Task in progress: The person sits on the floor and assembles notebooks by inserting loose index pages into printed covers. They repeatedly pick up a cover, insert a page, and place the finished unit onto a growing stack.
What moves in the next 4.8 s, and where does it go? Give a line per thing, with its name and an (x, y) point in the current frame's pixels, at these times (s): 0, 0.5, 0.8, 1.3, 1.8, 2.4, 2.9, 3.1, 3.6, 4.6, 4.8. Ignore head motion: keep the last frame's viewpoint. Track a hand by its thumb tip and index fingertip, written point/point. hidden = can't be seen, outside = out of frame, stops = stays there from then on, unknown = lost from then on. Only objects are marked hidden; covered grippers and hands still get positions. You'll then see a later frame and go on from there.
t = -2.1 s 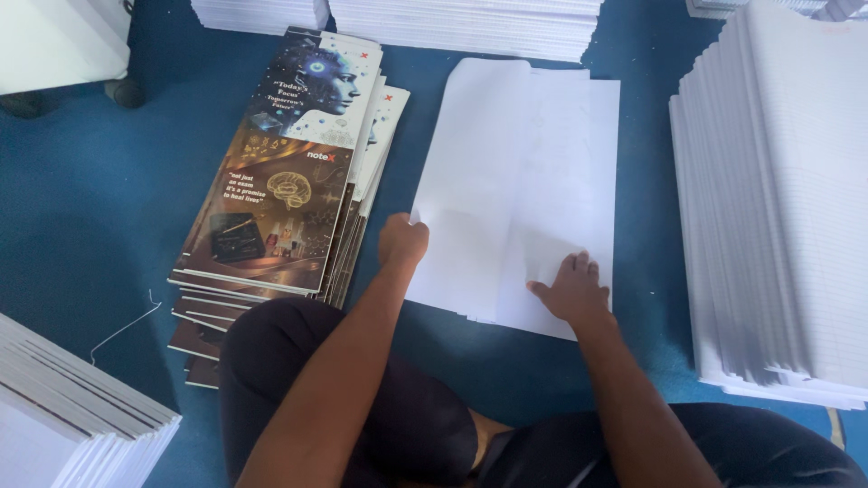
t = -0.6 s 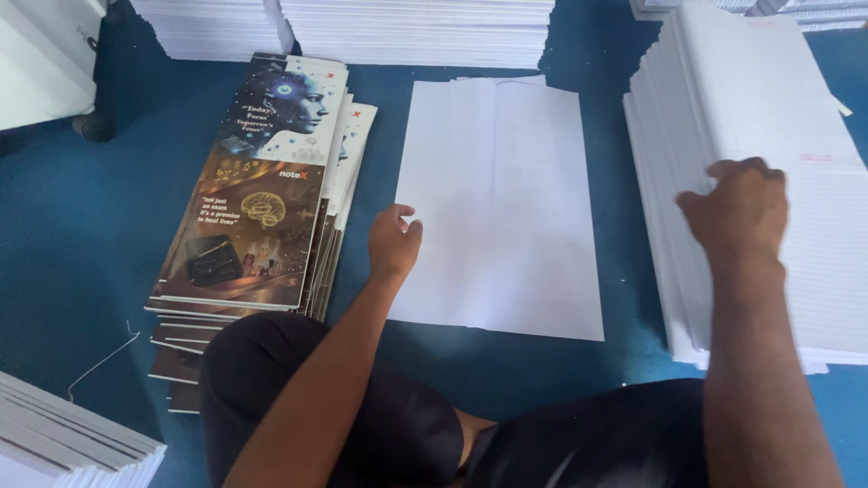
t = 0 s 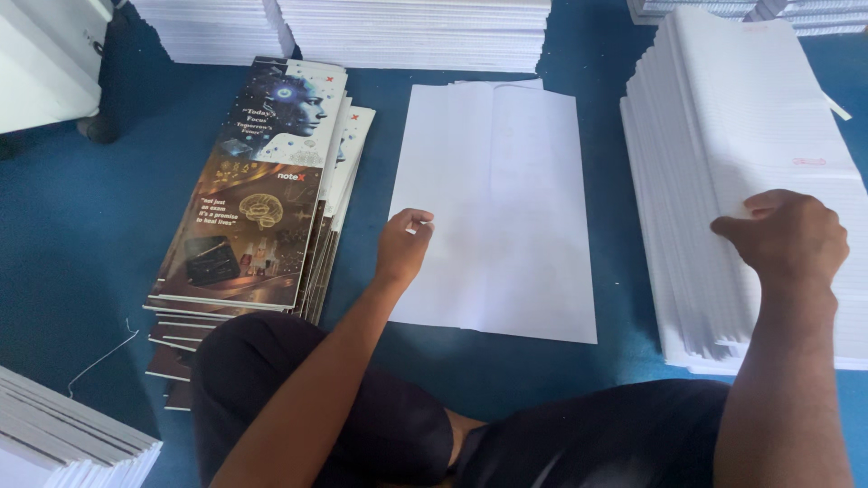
folded bundle of ruled pages: (773, 169) (772, 173) (777, 175) (779, 178) (753, 181) (726, 194) (729, 188) (723, 188) (695, 195) (612, 203) (612, 204)
left hand: (430, 226)/(429, 219) (532, 249)/(538, 245) (672, 273)/(678, 277) (741, 284)/(729, 289) (681, 263)/(672, 278) (637, 249)/(631, 251) (627, 250)/(619, 241) (615, 258)/(610, 246) (582, 270)/(576, 260) (407, 267)/(376, 243) (392, 249)/(387, 238)
right hand: (719, 230)/(762, 210) (726, 220)/(764, 209) (719, 217)/(747, 203) (753, 236)/(794, 221) (774, 244)/(840, 240) (751, 238)/(803, 252) (764, 209)/(786, 228) (776, 186)/(778, 191) (729, 190)/(752, 171) (641, 194)/(651, 176) (642, 195)/(650, 177)

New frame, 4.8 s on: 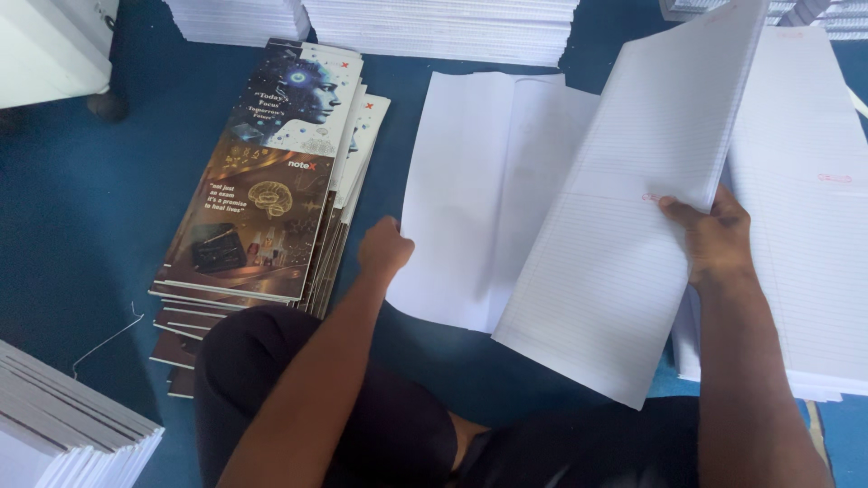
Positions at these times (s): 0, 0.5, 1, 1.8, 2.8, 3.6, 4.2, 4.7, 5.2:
white folded index sheet: (488, 206) (464, 197) (456, 194) (500, 226) (489, 222) stops
folded bundle of ruled pages: (631, 210) (593, 212) (542, 212) (568, 198) (560, 183) hidden hidden hidden hidden
left hand: (401, 243)/(397, 232) (386, 223)/(385, 206) (419, 229)/(421, 212) (447, 233)/(443, 240) (427, 210)/(441, 214) stops
right hand: (663, 203)/(673, 184) (624, 203)/(635, 187) (570, 205)/(584, 189) (549, 217)/(556, 198) (530, 208)/(536, 195) (525, 207)/(539, 190) stops

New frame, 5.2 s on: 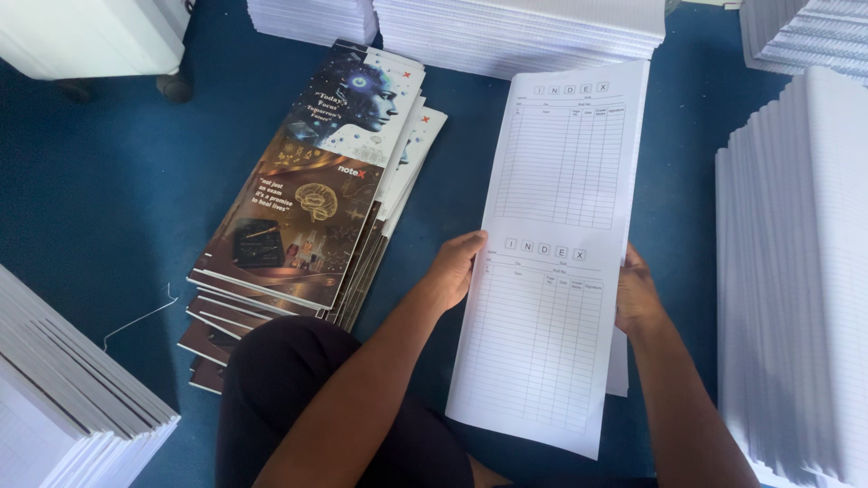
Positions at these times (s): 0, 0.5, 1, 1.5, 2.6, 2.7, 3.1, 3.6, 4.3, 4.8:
white folded index sheet: (549, 253) (547, 255) (548, 252) (550, 252) (556, 233) (558, 231) (562, 247) (555, 252) (569, 250) (562, 271)
left hand: (483, 231)/(497, 237) (486, 231)/(499, 236) (488, 229)/(502, 239) (501, 233)/(505, 239) (518, 241)/(525, 231) (518, 242)/(527, 229) (522, 250)/(530, 239) (522, 253)/(523, 246) (511, 232)/(521, 244) (513, 282)/(510, 275)
right hand: (588, 249)/(599, 231) (588, 253)/(593, 230) (589, 252)/(597, 226) (588, 239)/(589, 222) (601, 231)/(588, 230) (605, 232)/(586, 233) (653, 223)/(604, 218) (582, 247)/(596, 237) (605, 236)/(629, 221) (602, 258)/(618, 252)

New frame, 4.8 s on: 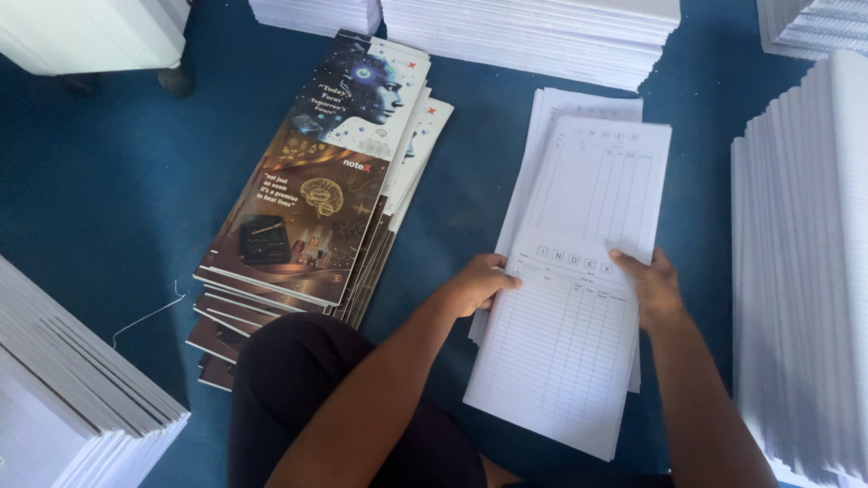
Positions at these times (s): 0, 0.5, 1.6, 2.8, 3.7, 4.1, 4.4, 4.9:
white folded index sheet: (571, 268) (566, 271) (572, 271) (574, 276) (579, 275) (583, 273) (621, 267) (708, 256)
printed noteX notebook cover: (327, 157) (327, 157) (327, 157) (343, 172) (506, 229) (523, 236) (525, 238) (537, 245)
left hand: (520, 279)/(517, 272) (517, 280)/(516, 274) (498, 275)/(492, 270) (393, 230)/(368, 189) (522, 245)/(511, 229) (538, 273)/(527, 257) (545, 277)/(535, 261) (555, 287)/(544, 279)
right hand: (612, 255)/(628, 249) (598, 277)/(596, 286) (601, 272)/(615, 263) (603, 276)/(613, 265) (608, 276)/(618, 266) (612, 271)/(615, 263) (647, 264)/(659, 249) (742, 261)/(759, 233)

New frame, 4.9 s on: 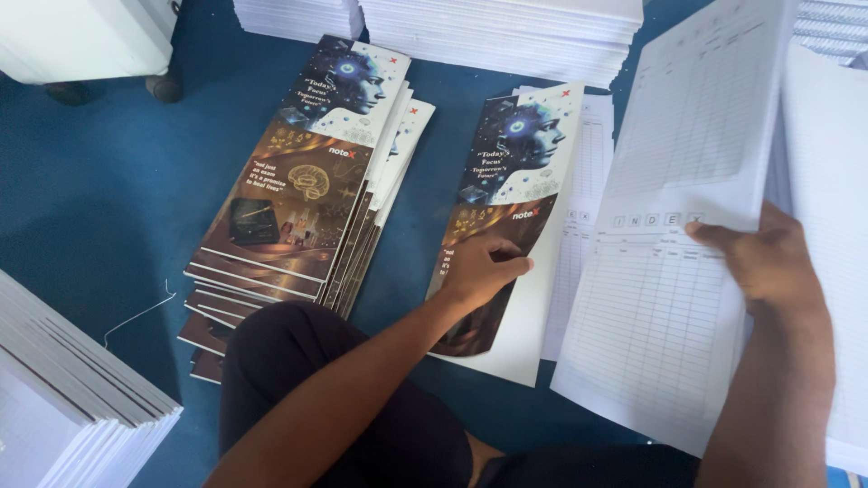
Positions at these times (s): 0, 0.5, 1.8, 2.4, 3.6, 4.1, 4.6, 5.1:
white folded index sheet: (665, 230) (624, 227) (600, 253) (594, 241) (624, 211) (630, 212) (630, 210) hidden
printed noteX notebook cover: (503, 217) (499, 213) (511, 234) (506, 225) (536, 238) (546, 232) stops
left hand: (528, 266)/(519, 260) (523, 258)/(518, 253) (500, 259)/(502, 254) (479, 242)/(467, 241) (466, 235)/(476, 213) (470, 216)/(482, 207) stops
right hand: (693, 232)/(708, 207) (647, 223)/(663, 207) (592, 258)/(596, 248) (583, 250)/(584, 240) (595, 254)/(592, 238) (597, 256)/(596, 239) (595, 257)/(592, 240) (596, 247)/(594, 239)

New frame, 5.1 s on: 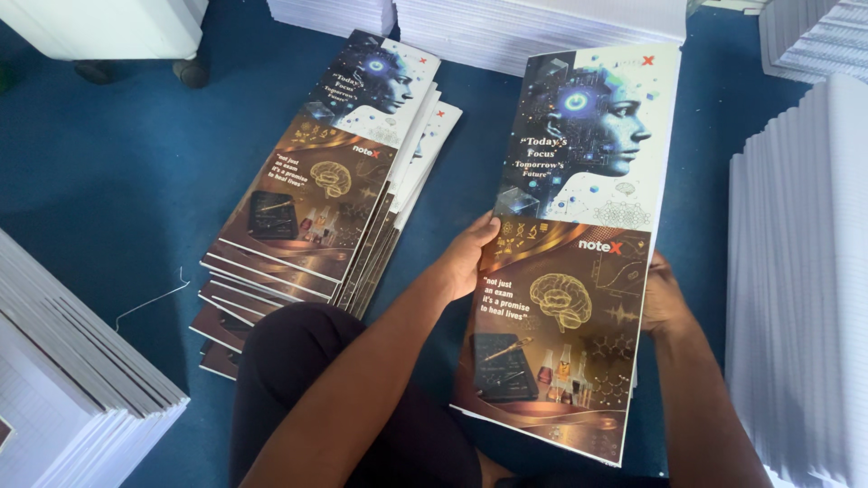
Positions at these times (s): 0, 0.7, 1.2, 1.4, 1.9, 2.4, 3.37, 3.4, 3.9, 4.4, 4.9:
printed noteX notebook cover: (572, 235) (573, 231) (573, 232) (573, 231) (567, 236) (572, 227) (515, 175) (501, 168) (284, 151) outside outside
left hand: (497, 220)/(508, 210) (503, 218)/(516, 218) (516, 228)/(517, 219) (515, 227)/(520, 220) (514, 230)/(517, 223) (520, 228)/(521, 219) (454, 147)/(452, 129) (442, 140)/(441, 123) (200, 111)/(205, 97) outside outside
right hand: (620, 258)/(617, 249) (616, 258)/(618, 250) (618, 255)/(625, 242) (623, 253)/(631, 242) (622, 255)/(619, 245) (612, 239)/(617, 226) (611, 236)/(593, 206) (604, 238)/(585, 206) (406, 239)/(392, 202) (60, 265)/(55, 241) outside

